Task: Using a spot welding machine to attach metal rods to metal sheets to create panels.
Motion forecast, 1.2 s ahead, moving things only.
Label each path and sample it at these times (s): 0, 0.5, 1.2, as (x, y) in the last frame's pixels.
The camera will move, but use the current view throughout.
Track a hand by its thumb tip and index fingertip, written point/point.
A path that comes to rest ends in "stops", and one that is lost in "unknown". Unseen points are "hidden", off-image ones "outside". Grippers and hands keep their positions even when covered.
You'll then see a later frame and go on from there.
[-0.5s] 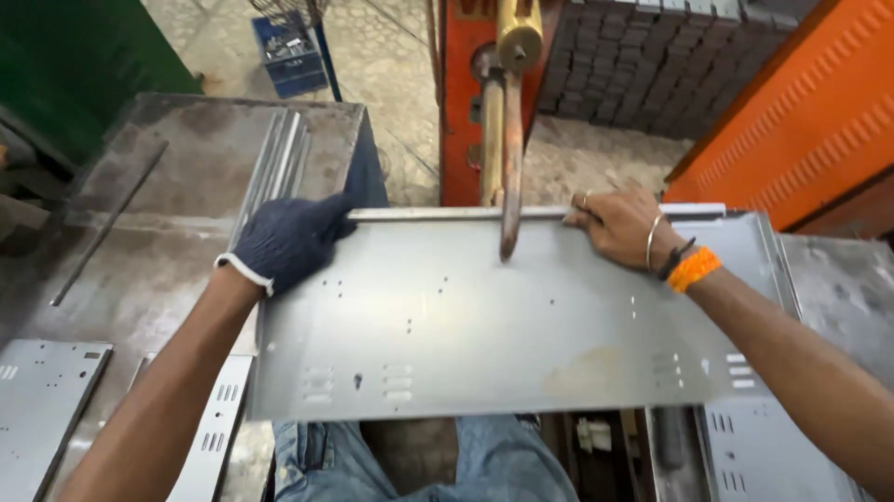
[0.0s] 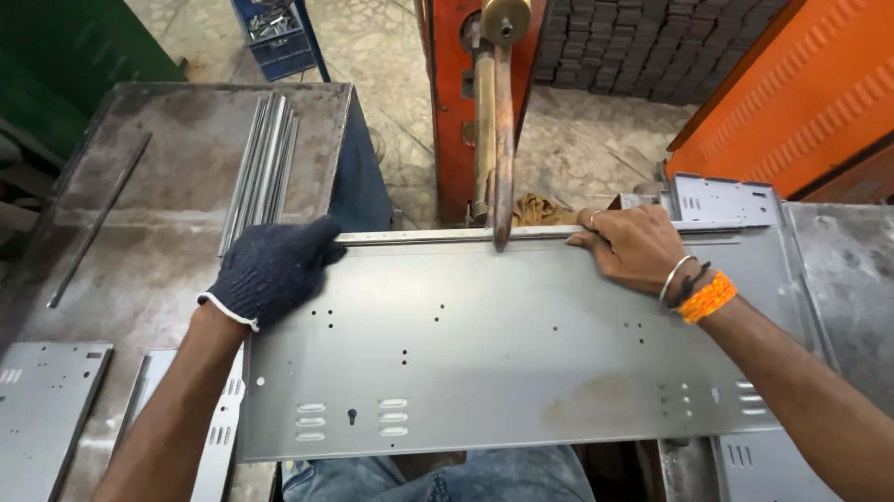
large gray metal sheet with a rod along its edge: (528, 343) (542, 329) (674, 335)
left hand: (331, 258)/(331, 241) (352, 247)/(351, 234) (459, 235)/(458, 193)
right hand: (573, 236)/(592, 236) (588, 228)/(601, 225) (697, 225)/(731, 216)

